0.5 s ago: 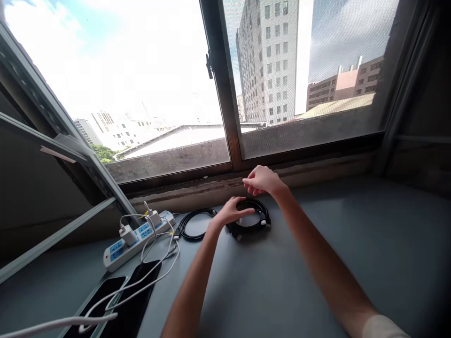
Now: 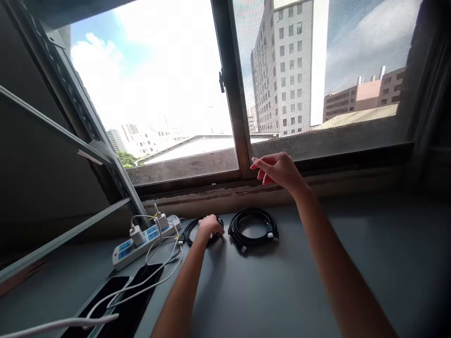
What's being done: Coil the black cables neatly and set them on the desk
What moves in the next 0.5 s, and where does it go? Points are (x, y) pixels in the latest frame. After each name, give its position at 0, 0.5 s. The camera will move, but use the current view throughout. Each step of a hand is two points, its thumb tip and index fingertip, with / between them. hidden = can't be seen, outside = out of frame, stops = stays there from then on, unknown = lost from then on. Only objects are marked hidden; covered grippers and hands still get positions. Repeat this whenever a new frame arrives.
left hand: (222, 235)/(218, 233) (226, 227)/(221, 223)
right hand: (252, 160)/(251, 170) (279, 134)/(290, 160)

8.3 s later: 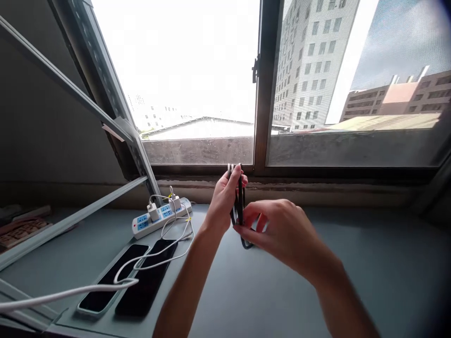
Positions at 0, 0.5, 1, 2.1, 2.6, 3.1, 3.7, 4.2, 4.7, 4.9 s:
black cable: (239, 202) (280, 183) (262, 185) (248, 191) (247, 205) (246, 178) (248, 208) (254, 198) (236, 188) (240, 195)
left hand: (243, 164)/(245, 179) (214, 157)/(228, 169) (242, 168)/(238, 178) (249, 182)/(241, 183) (253, 179)/(246, 189) (233, 169)/(232, 175) (222, 168)/(234, 186) (233, 178)/(240, 180) (209, 166)/(203, 191) (223, 169)/(219, 190)

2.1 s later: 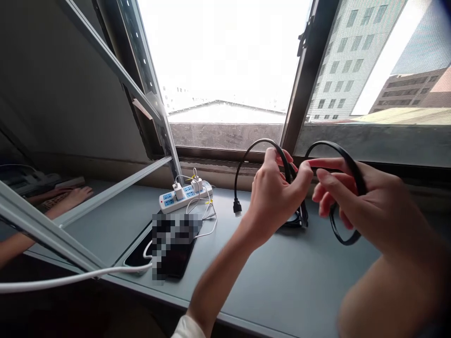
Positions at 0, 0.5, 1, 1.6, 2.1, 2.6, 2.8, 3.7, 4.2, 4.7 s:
black cable: (303, 174) (304, 188) (302, 160) (303, 191) (311, 182) (290, 170) (293, 177) (336, 137) (299, 145) (303, 144)
left hand: (308, 164)/(294, 166) (320, 160)/(304, 172) (293, 148)/(282, 156) (281, 147)/(286, 168) (279, 160)/(285, 163) (255, 145)/(248, 170) (266, 150)/(261, 172) (291, 158)/(302, 177) (260, 135)/(263, 155) (261, 139)/(264, 152)
right hand: (318, 173)/(308, 165) (295, 189)/(305, 193) (321, 155)/(308, 150) (304, 177)/(290, 170) (335, 176)/(322, 174) (304, 160)/(322, 187) (312, 168)/(348, 197) unknown

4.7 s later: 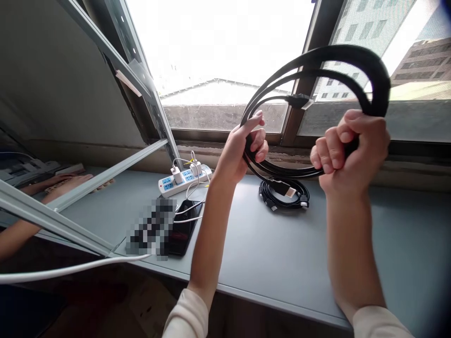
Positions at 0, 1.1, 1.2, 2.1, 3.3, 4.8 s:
black cable: (312, 113) (287, 145) (285, 145) (295, 140) (292, 146) (293, 159)
left hand: (262, 110)/(264, 126) (279, 119)/(274, 122) (277, 115)/(272, 123) (278, 99)/(273, 123) (278, 109)/(291, 121) (274, 159)/(269, 162)
right hand: (339, 123)/(349, 150) (317, 116)/(308, 105) (310, 119)/(310, 108) unknown

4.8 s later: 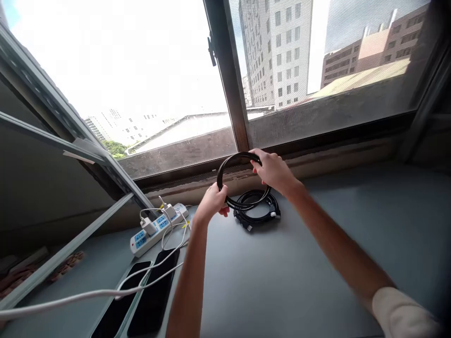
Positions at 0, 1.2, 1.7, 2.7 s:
black cable: (244, 180) (257, 203) stops
left hand: (227, 186)/(228, 188) (245, 204)/(240, 199) (263, 213)/(265, 219) (267, 218)/(270, 218)
right hand: (255, 162)/(249, 157) (270, 191)/(265, 184) (286, 196)/(282, 193) (291, 200)/(291, 201)

